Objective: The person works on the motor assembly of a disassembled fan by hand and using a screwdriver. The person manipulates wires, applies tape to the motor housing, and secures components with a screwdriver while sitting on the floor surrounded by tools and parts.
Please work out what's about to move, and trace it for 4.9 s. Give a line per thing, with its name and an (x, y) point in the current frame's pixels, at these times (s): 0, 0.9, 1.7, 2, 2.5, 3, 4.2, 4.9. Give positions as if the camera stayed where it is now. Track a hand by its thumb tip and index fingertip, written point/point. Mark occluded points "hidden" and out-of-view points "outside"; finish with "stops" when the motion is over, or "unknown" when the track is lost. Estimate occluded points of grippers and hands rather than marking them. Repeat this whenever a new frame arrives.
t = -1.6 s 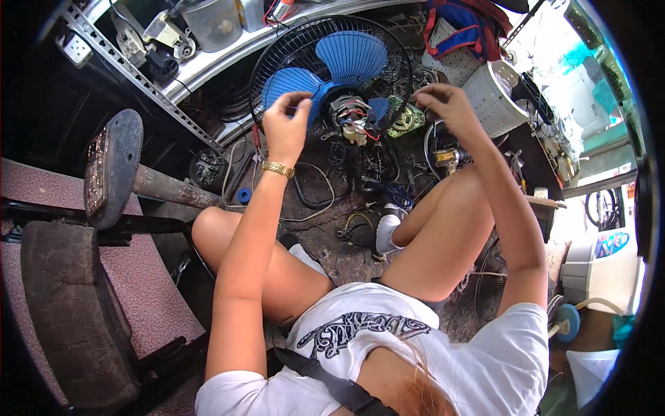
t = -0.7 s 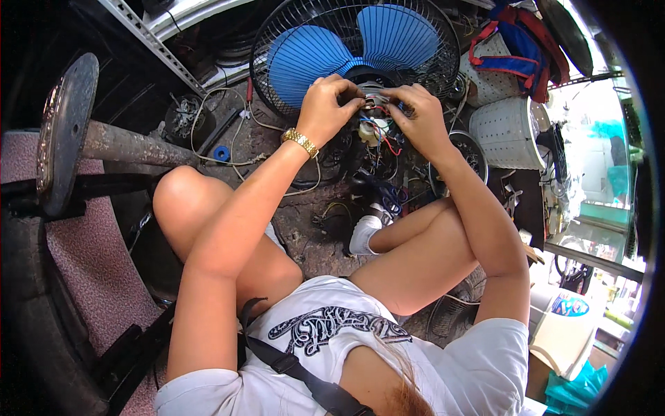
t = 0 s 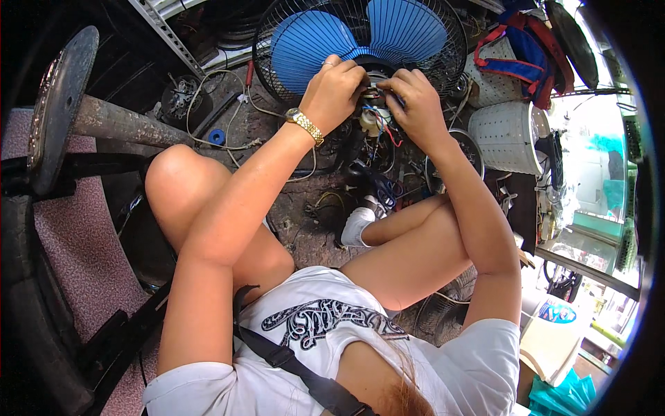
red fan motor wires: (374, 92) (390, 96) (375, 96) (376, 97) (377, 97) (371, 95) (376, 90) (379, 91)
left hand: (360, 86)/(360, 81) (384, 92)/(385, 83) (363, 93)/(361, 82) (365, 97)/(360, 84) (369, 93)/(369, 83) (358, 88)/(359, 81) (364, 85)/(366, 74) (366, 88)/(372, 79)
right hand: (390, 94)/(385, 85) (398, 96)/(400, 91) (391, 108)/(393, 100) (387, 101)/(390, 94) (385, 100)/(388, 93) (382, 100)/(386, 93) (385, 96)/(391, 86) (388, 97)/(391, 88)

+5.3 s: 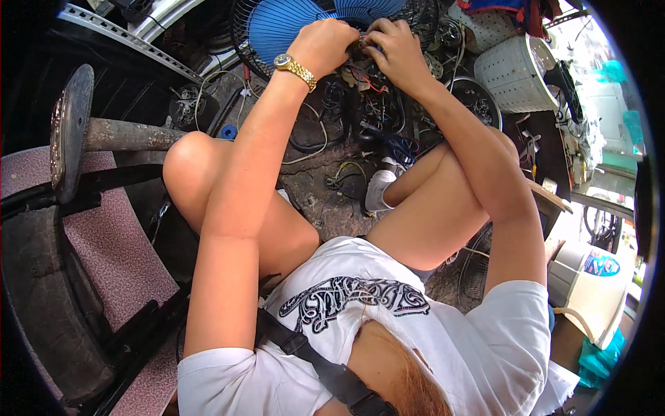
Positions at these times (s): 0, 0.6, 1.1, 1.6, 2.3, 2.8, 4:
red fan motor wires: (361, 46) (348, 51) (354, 53) (357, 46) (362, 48) (359, 51) (332, 60)
left hand: (341, 50)/(351, 38) (334, 47)/(338, 39) (335, 50)/(341, 42) (348, 52)/(349, 35) (345, 52)/(346, 42) (340, 51)/(339, 45) (315, 58)/(318, 53)
right hand: (367, 49)/(367, 40) (358, 51)/(360, 42) (368, 56)/(370, 49) (368, 40)/(368, 32) (370, 42)/(369, 37) (517, 86)/(520, 79) (392, 90)/(392, 83)

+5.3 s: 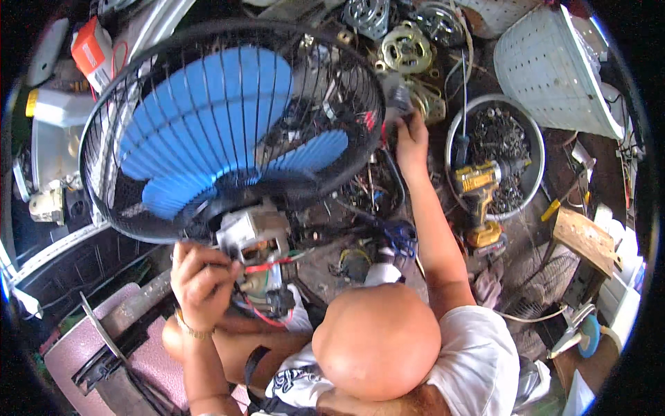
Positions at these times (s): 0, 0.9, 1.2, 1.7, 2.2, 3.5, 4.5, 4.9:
red fan motor wires: (260, 267) (275, 245) (276, 250) (274, 251) (275, 246) (276, 245) stops
grey and red soldering tool: (391, 102) (349, 234) (334, 247) (323, 261) (231, 340) stops
left hand: (236, 267)/(225, 278) (249, 259)/(252, 252) (255, 258)/(254, 252) (250, 256)/(253, 253) (255, 253)/(250, 250) stops
right hand: (389, 121)/(391, 106) (397, 162)/(397, 161) (403, 159)/(405, 158) (403, 166)/(397, 155) (424, 163)/(425, 154) (305, 210)/(302, 198) (278, 229)/(286, 214) (274, 233)/(280, 220)

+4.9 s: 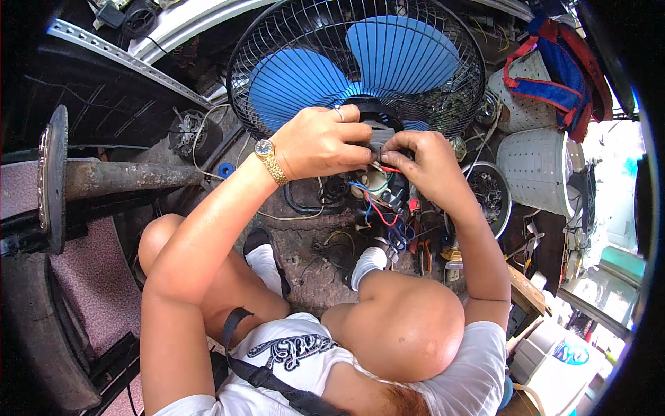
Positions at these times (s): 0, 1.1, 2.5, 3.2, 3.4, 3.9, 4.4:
red fan motor wires: (386, 167) (384, 162) (389, 163) (376, 162) (365, 157) (386, 164) (390, 164)
left hand: (354, 162)/(362, 157) (371, 159)/(363, 152) (365, 164)/(363, 153) (358, 162)/(355, 154) (360, 160)/(353, 151) (351, 161)/(357, 148) (364, 159)/(365, 150)
right hand: (386, 157)/(389, 153) (383, 148)/(399, 107) (397, 145)/(409, 101) (374, 149)/(384, 148) (368, 154)/(380, 153) (423, 174)/(429, 160) (395, 238)/(398, 220)

